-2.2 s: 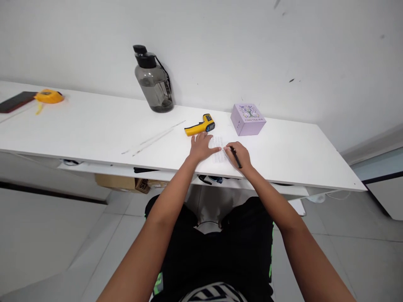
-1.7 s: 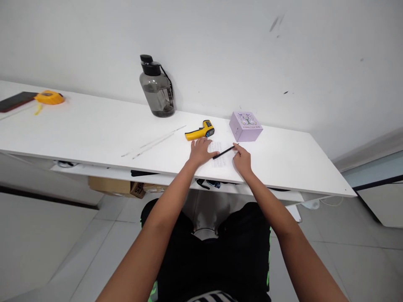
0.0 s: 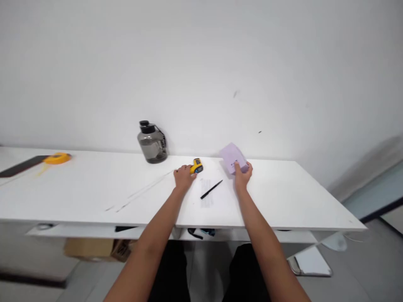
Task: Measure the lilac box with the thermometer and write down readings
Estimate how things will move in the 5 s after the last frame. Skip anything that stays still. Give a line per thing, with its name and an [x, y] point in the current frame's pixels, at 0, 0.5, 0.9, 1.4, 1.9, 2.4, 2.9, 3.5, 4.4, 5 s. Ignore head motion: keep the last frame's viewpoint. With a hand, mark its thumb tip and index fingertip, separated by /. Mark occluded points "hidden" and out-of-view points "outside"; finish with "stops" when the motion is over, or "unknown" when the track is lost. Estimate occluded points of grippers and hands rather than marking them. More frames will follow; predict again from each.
yellow infrared thermometer: [195, 167] [196, 161] [208, 165] [206, 164] [205, 166] stops
left hand: [197, 174]/[194, 167] [193, 163]/[195, 166] [210, 166]/[212, 170] [203, 164]/[210, 163] [204, 165]/[209, 163] [204, 165]/[210, 164] stops

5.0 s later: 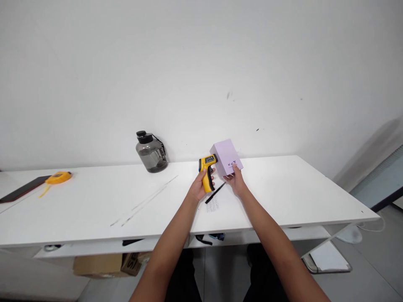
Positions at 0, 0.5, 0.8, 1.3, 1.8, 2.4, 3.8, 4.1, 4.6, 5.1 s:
lilac box: [226, 157] [226, 158] [224, 159] [221, 160] [227, 160] [234, 164] stops
yellow infrared thermometer: [207, 169] [206, 170] [204, 171] [200, 170] [198, 170] [196, 168] [208, 174] stops
black pen: [215, 193] [215, 193] [215, 193] [215, 193] [215, 193] [215, 193] [212, 192] [226, 200] [226, 191] [229, 200]
left hand: [207, 168]/[211, 168] [206, 168]/[210, 167] [208, 169]/[208, 170] [206, 171]/[205, 172] [204, 172]/[202, 172] [200, 173]/[195, 172] [212, 181]/[204, 175] stops
right hand: [234, 164]/[232, 162] [234, 163]/[232, 162] [230, 165]/[231, 163] [228, 166]/[228, 165] [230, 166]/[243, 161] [230, 170]/[244, 161] [214, 191]/[212, 193] [225, 187]/[219, 186] [234, 194]/[233, 195] [219, 190]/[221, 199]

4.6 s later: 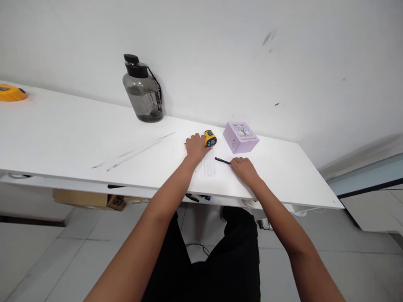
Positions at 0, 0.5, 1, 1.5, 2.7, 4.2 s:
black pen: [225, 162] [233, 172] [231, 165] stops
right hand: [232, 166]/[230, 167] [223, 159]/[220, 168] [216, 162]/[217, 173] stops

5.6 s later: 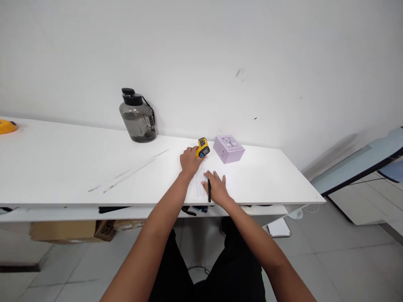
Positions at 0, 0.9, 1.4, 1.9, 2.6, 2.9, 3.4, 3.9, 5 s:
lilac box: [229, 148] [229, 148] [228, 146] [228, 147] [230, 145] [230, 141] [226, 139] [222, 142] [221, 141]
yellow infrared thermometer: [202, 149] [190, 142] [187, 142] [185, 142] [195, 145] [200, 146] [205, 149] [202, 149] [202, 149]
black pen: [209, 190] [211, 168] [212, 163] stops
left hand: [204, 156]/[198, 148] [195, 147]/[188, 144] [193, 147]/[189, 148] [192, 148]/[188, 147] [198, 151]/[193, 145] [205, 153]/[200, 148] [209, 151]/[208, 158] [204, 147]/[206, 156] [205, 147]/[206, 154]
right hand: [205, 183]/[203, 176] [215, 166]/[212, 161] [225, 147]/[242, 141] [221, 152]/[243, 147] [230, 148]/[245, 147] [238, 145]/[242, 148] [239, 146]/[231, 144] [234, 146]/[225, 144] [231, 145]/[223, 145]

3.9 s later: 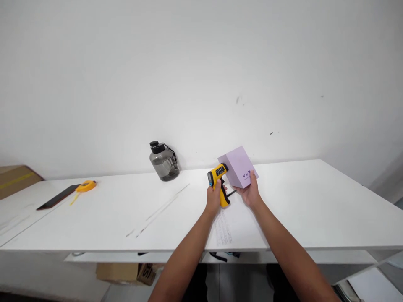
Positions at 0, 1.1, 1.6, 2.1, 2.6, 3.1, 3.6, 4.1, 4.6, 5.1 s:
lilac box: [238, 167] [236, 167] [236, 167] [236, 167] [237, 167] [237, 167] [247, 167] [251, 171] stops
black pen: [231, 194] [231, 194] [231, 194] [231, 194] [231, 194] [231, 194] [231, 194] [231, 194] [222, 200] [227, 184]
left hand: [219, 178]/[224, 186] [219, 178]/[223, 184] [220, 179]/[223, 185] [220, 179]/[223, 182] [220, 178]/[224, 181] [221, 178]/[223, 181] [222, 184]/[218, 177] [212, 188]/[209, 181] [214, 188]/[213, 183] [217, 183]/[216, 178]
right hand: [251, 170]/[243, 169] [248, 170]/[241, 170] [248, 171]/[240, 170] [247, 171]/[240, 170] [249, 170]/[241, 170] [249, 170]/[241, 171] [249, 171]/[264, 169] [244, 178]/[259, 169] [231, 195]/[225, 196] [235, 189]/[232, 185]

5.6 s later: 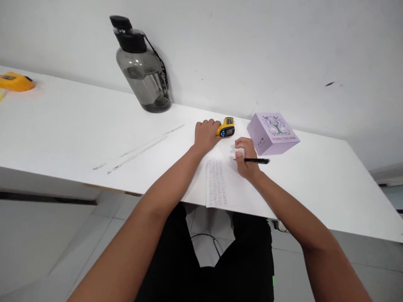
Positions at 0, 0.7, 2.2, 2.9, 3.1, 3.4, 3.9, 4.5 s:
black pen: [253, 160] [249, 149] stops
right hand: [238, 148]/[233, 147] [225, 148]/[231, 161] stops

